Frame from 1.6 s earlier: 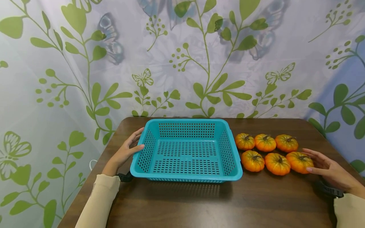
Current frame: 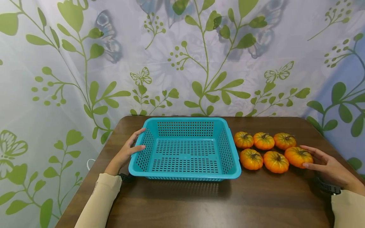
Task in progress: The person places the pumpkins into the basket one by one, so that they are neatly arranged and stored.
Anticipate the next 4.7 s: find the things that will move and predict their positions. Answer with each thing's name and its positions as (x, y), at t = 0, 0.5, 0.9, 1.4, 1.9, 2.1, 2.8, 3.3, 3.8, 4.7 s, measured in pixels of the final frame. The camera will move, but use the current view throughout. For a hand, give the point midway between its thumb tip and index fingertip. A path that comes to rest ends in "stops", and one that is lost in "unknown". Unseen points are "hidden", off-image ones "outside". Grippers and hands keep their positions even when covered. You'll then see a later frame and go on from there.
small orange pumpkin: (299, 157) (299, 152) (295, 149) (291, 147) (286, 144) (284, 144) (275, 144) (270, 144) (264, 142) (248, 138)
right hand: (305, 154) (305, 150) (301, 146) (296, 143) (292, 141) (291, 141) (281, 142) (276, 142) (269, 141) (255, 136)

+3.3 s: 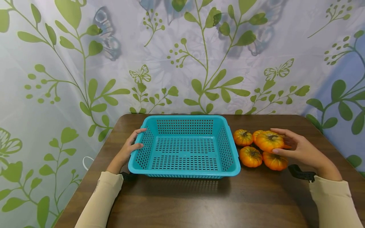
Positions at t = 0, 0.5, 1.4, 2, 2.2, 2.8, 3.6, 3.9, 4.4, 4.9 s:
small orange pumpkin: (270, 142) (264, 140) (248, 136) (242, 135) (238, 135) (230, 135) (218, 133) (214, 129) (204, 127) (194, 129)
right hand: (275, 140) (269, 138) (254, 134) (247, 134) (243, 134) (235, 133) (223, 130) (218, 127) (208, 125) (198, 127)

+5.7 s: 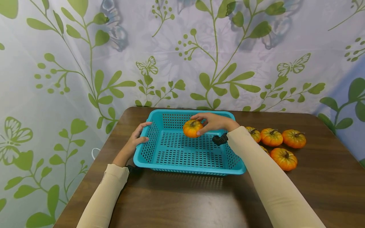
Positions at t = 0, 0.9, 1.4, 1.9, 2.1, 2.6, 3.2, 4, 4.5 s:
small orange pumpkin: (193, 129) (184, 133) (178, 134) (173, 134) (170, 134) (166, 132) stops
right hand: (196, 127) (188, 132) (181, 132) (177, 131) (175, 132) (170, 131) (172, 129) (173, 118) (172, 113)

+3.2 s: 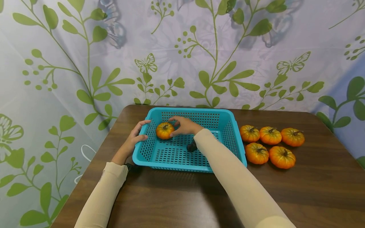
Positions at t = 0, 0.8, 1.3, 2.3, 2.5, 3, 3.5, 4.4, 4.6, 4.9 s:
right hand: (172, 127) (172, 116) (171, 112) (184, 110) (190, 110) (203, 116) (217, 124) (240, 134) (244, 135) (252, 138)

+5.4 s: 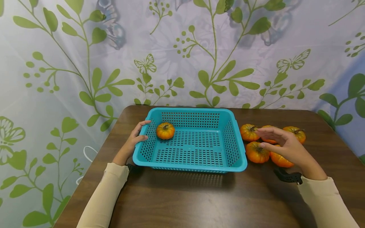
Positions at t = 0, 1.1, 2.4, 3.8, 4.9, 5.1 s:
small orange pumpkin: (282, 158) (282, 158) (283, 156) (284, 150) (282, 140) (279, 139)
right hand: (263, 139) (289, 143) (286, 154) (289, 148) (286, 138) (284, 137)

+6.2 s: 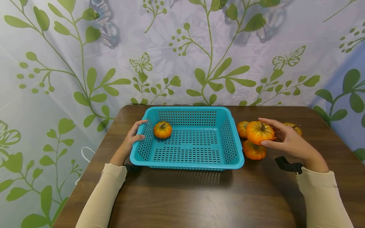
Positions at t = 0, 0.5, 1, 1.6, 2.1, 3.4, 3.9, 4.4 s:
small orange pumpkin: (260, 133) (251, 132) (242, 131) (230, 129) (221, 128) (197, 123) (191, 123) (187, 124)
right hand: (263, 131) (255, 130) (245, 130) (233, 127) (224, 126) (201, 121) (195, 121) (191, 123)

